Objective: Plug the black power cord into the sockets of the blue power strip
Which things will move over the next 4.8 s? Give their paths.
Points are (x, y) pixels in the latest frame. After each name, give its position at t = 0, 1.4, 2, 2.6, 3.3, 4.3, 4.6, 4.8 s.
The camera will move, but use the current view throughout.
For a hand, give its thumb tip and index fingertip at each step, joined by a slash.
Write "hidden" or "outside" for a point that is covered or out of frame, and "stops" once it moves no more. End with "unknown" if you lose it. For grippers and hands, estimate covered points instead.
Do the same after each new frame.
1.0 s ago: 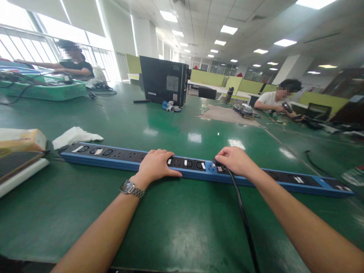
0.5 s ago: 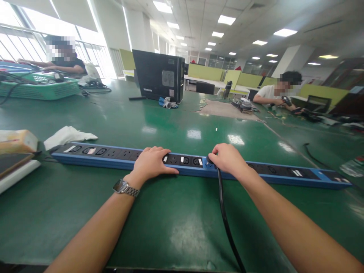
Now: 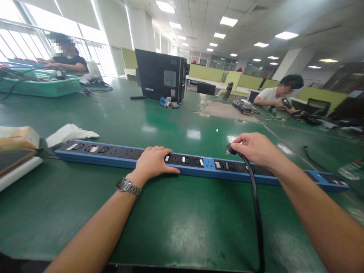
black power cord with plug: (255, 196) (183, 207) (177, 207) (232, 201) (279, 200) (192, 203) (181, 208) (181, 207)
right hand: (232, 147)/(233, 150) (179, 152)/(179, 151) (177, 153)/(178, 156) (214, 158)/(213, 161) (248, 161)/(247, 164) (182, 153)/(182, 155) (176, 151)/(178, 151) (178, 151)/(180, 152)

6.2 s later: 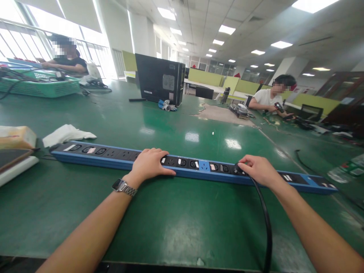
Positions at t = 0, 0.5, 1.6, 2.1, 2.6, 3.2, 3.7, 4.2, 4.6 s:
black power cord with plug: (263, 203) (254, 204) (172, 209) (216, 205) (247, 199) (263, 206) (203, 203) (171, 209) (224, 202)
right hand: (241, 163)/(240, 166) (235, 164)/(237, 167) (173, 153)/(173, 154) (208, 158)/(207, 160) (228, 152)/(226, 154) (238, 164)/(236, 166) (191, 155)/(188, 157) (172, 156)/(171, 157) (208, 159)/(207, 162)

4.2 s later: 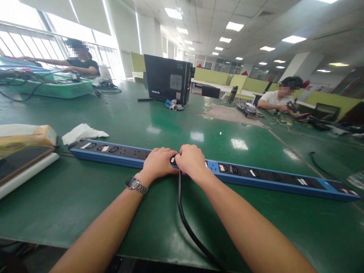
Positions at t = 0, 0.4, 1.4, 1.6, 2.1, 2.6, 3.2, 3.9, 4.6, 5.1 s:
black power cord with plug: (180, 209) (233, 204) (272, 208) (279, 208) (270, 207) (194, 202) (203, 201) (230, 209) (280, 210) (271, 210)
right hand: (181, 156)/(180, 156) (217, 160)/(216, 162) (246, 165)/(246, 167) (248, 165)/(247, 167) (249, 163)/(248, 166) (185, 154)/(183, 156) (200, 144)/(199, 146) (215, 162)/(213, 163) (248, 164)/(247, 166) (247, 165)/(248, 168)

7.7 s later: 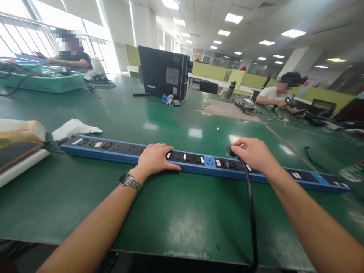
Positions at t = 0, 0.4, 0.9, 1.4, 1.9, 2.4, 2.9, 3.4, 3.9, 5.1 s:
black power cord with plug: (250, 197) (261, 203) (267, 203) (277, 188) (194, 200) (183, 203) (229, 199) (259, 192) (271, 203) (188, 201)
right hand: (231, 149)/(230, 152) (236, 158)/(237, 161) (242, 161)/(243, 164) (251, 148)/(252, 150) (183, 151)/(182, 153) (181, 147)/(180, 148) (213, 156)/(212, 159) (235, 146)/(234, 149) (245, 161)/(244, 163) (180, 151)/(179, 152)

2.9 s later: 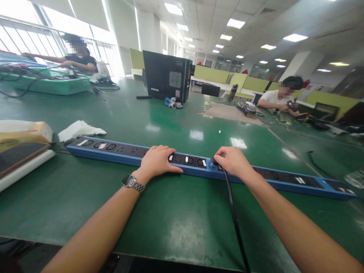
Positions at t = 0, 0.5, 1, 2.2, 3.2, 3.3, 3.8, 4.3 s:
black power cord with plug: (231, 203) (263, 196) (275, 208) (191, 204) (228, 203) (224, 204) (270, 201) (265, 212)
right hand: (216, 159)/(215, 162) (238, 149)/(237, 152) (248, 164)/(247, 167) (183, 152)/(182, 154) (215, 160)/(214, 163) (213, 160)/(213, 163) (244, 151)/(243, 156) (244, 166)/(243, 168)

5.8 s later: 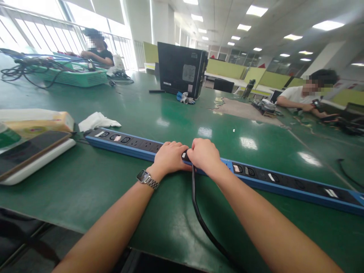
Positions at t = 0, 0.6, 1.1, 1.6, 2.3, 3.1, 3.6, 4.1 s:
black power cord with plug: (195, 205) (209, 177) (246, 203) (244, 206) (299, 212) (215, 199) (193, 200) (251, 204)
right hand: (193, 151)/(192, 151) (202, 114)/(203, 120) (232, 157)/(231, 161) (230, 160)/(229, 164) (268, 167)/(267, 171) (206, 150)/(205, 153) (194, 148)/(193, 149) (235, 160)/(234, 163)

